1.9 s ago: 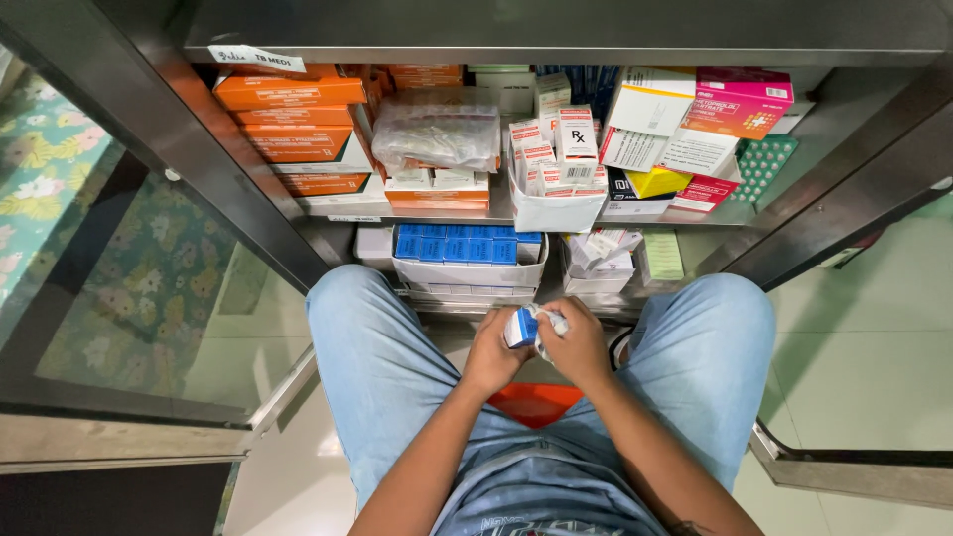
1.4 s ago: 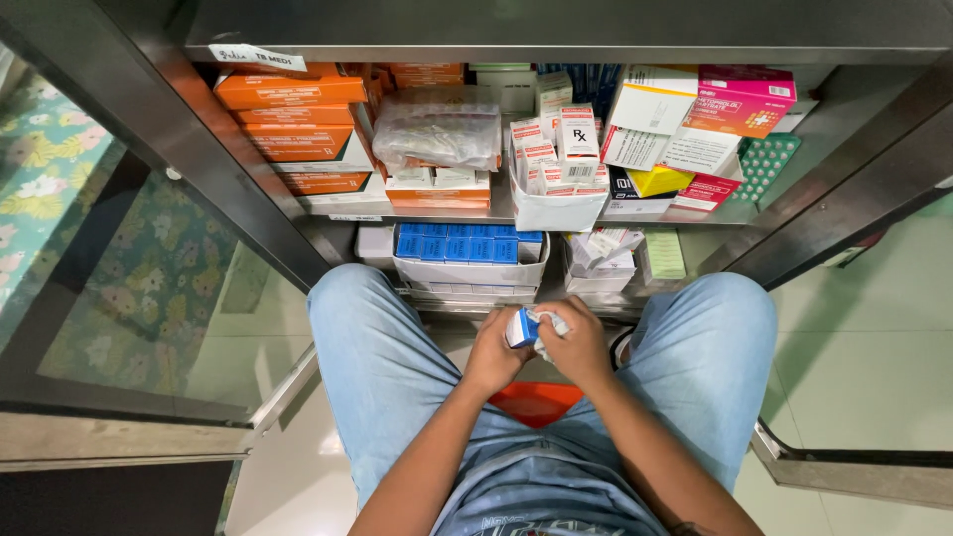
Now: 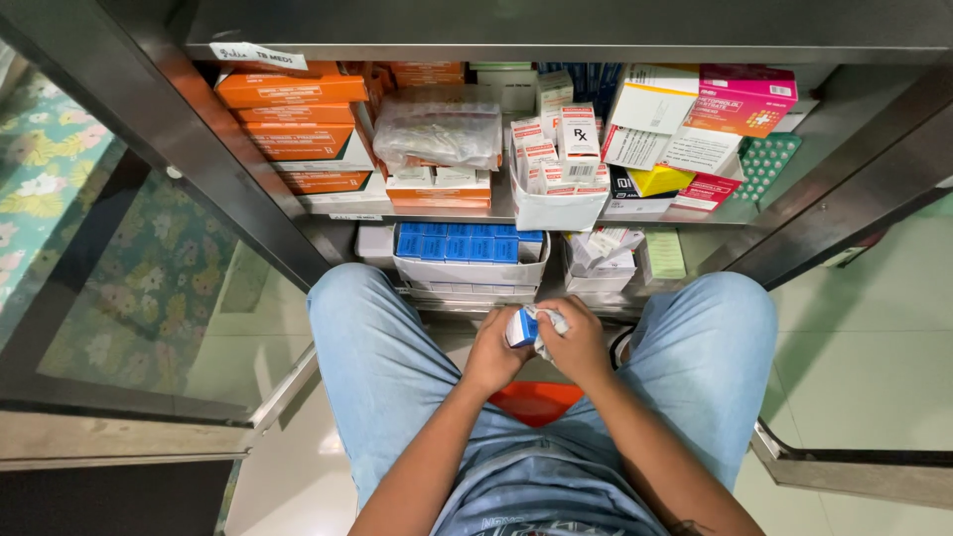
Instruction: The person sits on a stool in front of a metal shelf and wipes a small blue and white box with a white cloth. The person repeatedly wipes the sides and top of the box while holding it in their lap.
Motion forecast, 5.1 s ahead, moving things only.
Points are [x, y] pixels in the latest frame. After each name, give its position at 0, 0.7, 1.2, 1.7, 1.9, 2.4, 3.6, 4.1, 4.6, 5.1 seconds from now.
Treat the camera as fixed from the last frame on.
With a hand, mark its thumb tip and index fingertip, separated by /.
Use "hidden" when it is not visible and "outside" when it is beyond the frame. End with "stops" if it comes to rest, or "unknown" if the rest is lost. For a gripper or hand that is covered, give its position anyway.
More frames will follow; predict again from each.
small blue and white box: [520, 329] [518, 323] [517, 324] [516, 325] [518, 327] [518, 327] [519, 323] [500, 317] stops
crumpled white cloth: [548, 325] [530, 333] [534, 333] [537, 331] [550, 324] [549, 324] [534, 334] [528, 346] [539, 337] [537, 337]
left hand: [530, 346]/[529, 313] [526, 345]/[527, 309] [528, 345]/[527, 309] [530, 344]/[528, 309] [531, 343]/[526, 308] [531, 344]/[526, 308] [531, 343]/[526, 309] [502, 304]/[501, 293] [497, 303]/[503, 292] [484, 302]/[499, 296]
right hand: [539, 315]/[536, 307] [522, 328]/[519, 319] [528, 325]/[523, 316] [530, 323]/[526, 314] [538, 316]/[535, 308] [537, 317]/[534, 308] [527, 325]/[523, 319] [517, 336]/[514, 326] [525, 331]/[525, 324] [523, 328]/[524, 321]

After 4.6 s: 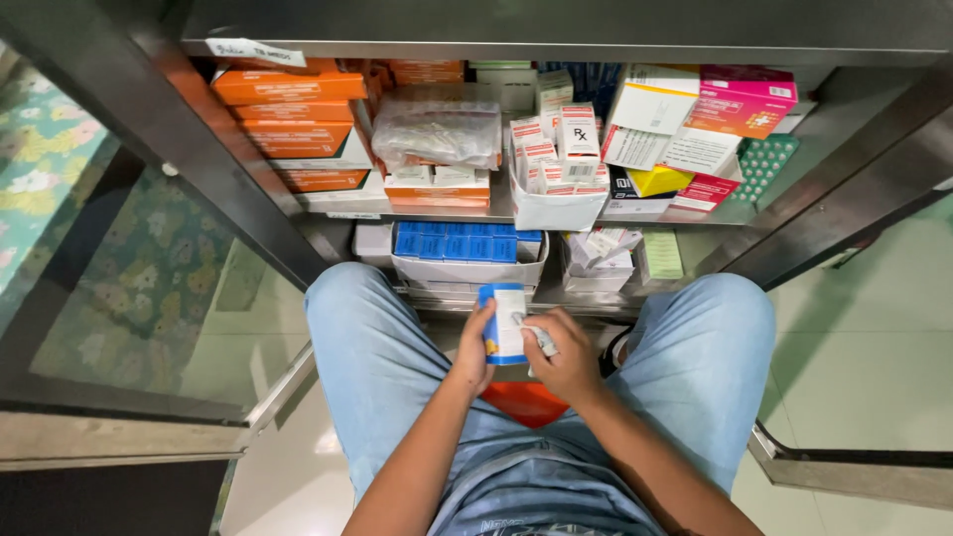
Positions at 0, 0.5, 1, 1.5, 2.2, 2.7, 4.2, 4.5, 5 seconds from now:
small blue and white box: [503, 323] [498, 325] [513, 330] [509, 332] [513, 334] [515, 339] [508, 335] [495, 328] [496, 325]
crumpled white cloth: [538, 338] [535, 339] [547, 326] [540, 325] [513, 346] [514, 339] [522, 336] [521, 340] [522, 351]
left hand: [496, 304]/[501, 293] [482, 303]/[498, 297] [495, 300]/[516, 304] [492, 304]/[512, 306] [506, 310]/[512, 300] [515, 324]/[520, 312] [502, 310]/[511, 303] [487, 305]/[494, 297] [488, 306]/[494, 295]
right hand: [524, 333]/[523, 325] [521, 329]/[523, 322] [535, 321]/[537, 312] [527, 321]/[529, 314] [510, 340]/[510, 330] [509, 335]/[511, 327] [516, 330]/[517, 323] [511, 335]/[517, 329] [508, 344]/[510, 338]

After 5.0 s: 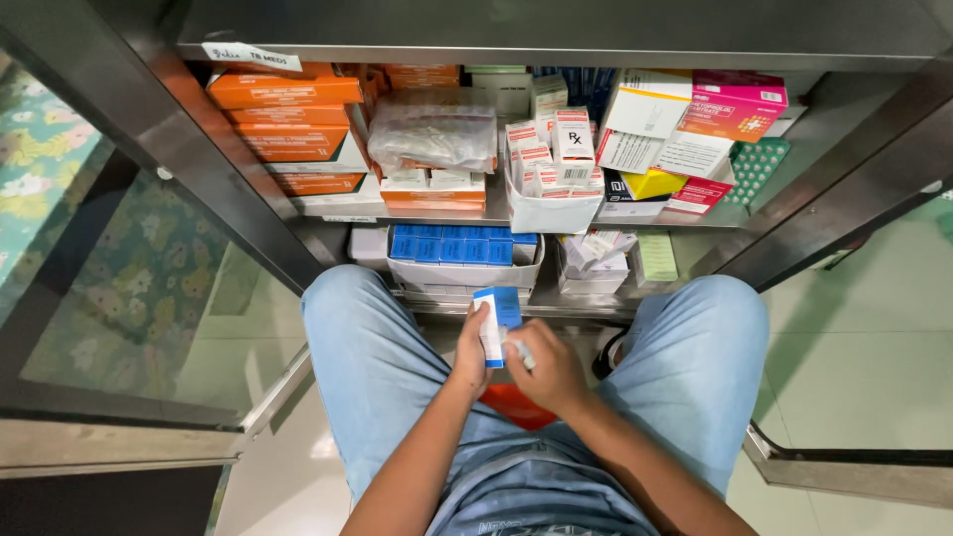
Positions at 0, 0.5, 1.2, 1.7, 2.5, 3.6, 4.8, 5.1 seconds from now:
small blue and white box: [496, 326] [489, 318] [490, 318] [497, 324] [514, 337] [512, 332] [507, 339] [512, 343]
crumpled white cloth: [521, 351] [517, 360] [529, 344] [532, 345] [542, 329] [554, 328] [526, 351] [548, 328]
left hand: [488, 307]/[493, 295] [479, 301]/[484, 295] [464, 299]/[486, 301] [474, 296]/[495, 307] [502, 303]/[517, 318] [505, 310]/[517, 308] stops
right hand: [507, 344]/[510, 338] [504, 353]/[502, 346] [513, 336]/[515, 327] [517, 337]/[520, 330] [529, 322]/[530, 315] [538, 321]/[540, 313] [514, 342]/[518, 335] [536, 323]/[540, 316]

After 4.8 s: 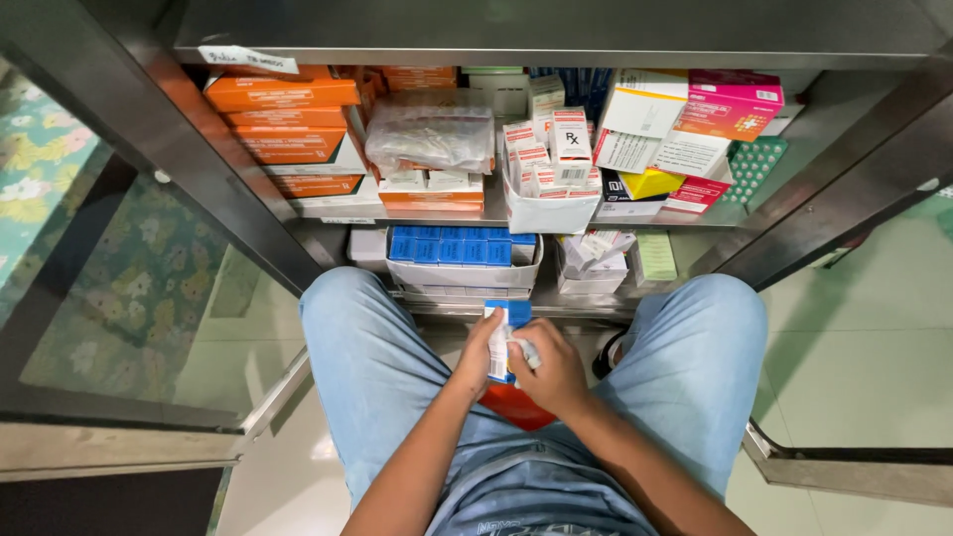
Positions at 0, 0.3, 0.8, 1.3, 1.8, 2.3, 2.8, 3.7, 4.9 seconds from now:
crumpled white cloth: [524, 351] [546, 328] [543, 328] [544, 332] [539, 337] [535, 340] [532, 347] [531, 344] [545, 338]
right hand: [512, 343]/[516, 335] [534, 323]/[538, 316] [529, 324]/[533, 317] [530, 326]/[534, 318] [527, 332]/[530, 325] [522, 333]/[525, 327] [518, 339]/[521, 332] [518, 337]/[521, 331] [531, 326]/[533, 319]

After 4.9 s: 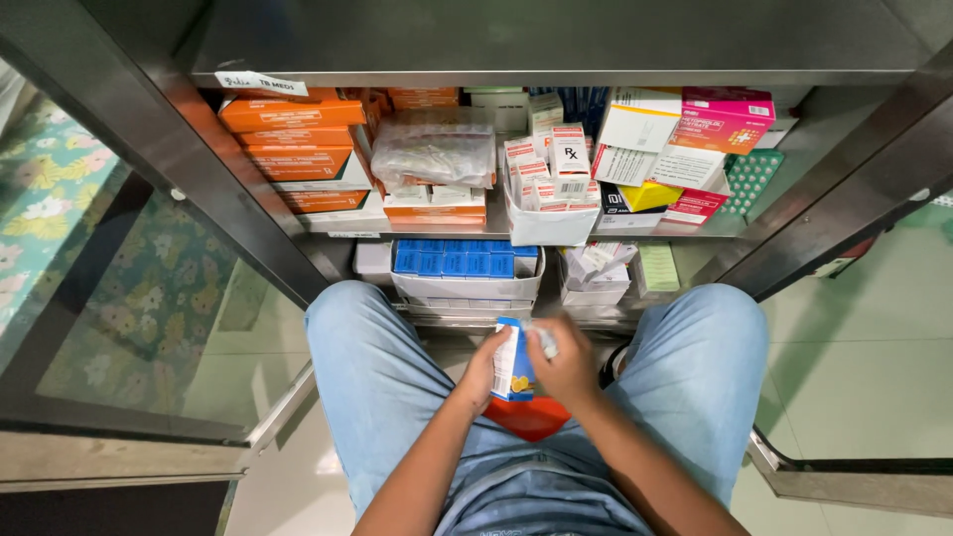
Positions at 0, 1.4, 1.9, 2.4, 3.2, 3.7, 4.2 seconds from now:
small blue and white box: [512, 359] [512, 358] [513, 355] [498, 346] [510, 354] [521, 338] [510, 332]
crumpled white cloth: [545, 344] [535, 346] [539, 344] [528, 352] [529, 349] [560, 334] [564, 330]
left hand: [507, 330]/[522, 335] [509, 331]/[522, 335] [505, 326]/[523, 335] [480, 315]/[509, 326] [509, 329]/[518, 324] [535, 358]/[524, 318] [507, 327]/[499, 310]
right hand: [531, 332]/[533, 325] [525, 338]/[526, 331] [526, 337]/[529, 330] [513, 347]/[515, 341] [522, 343]/[521, 337] [543, 321]/[544, 320] [551, 317]/[554, 314]

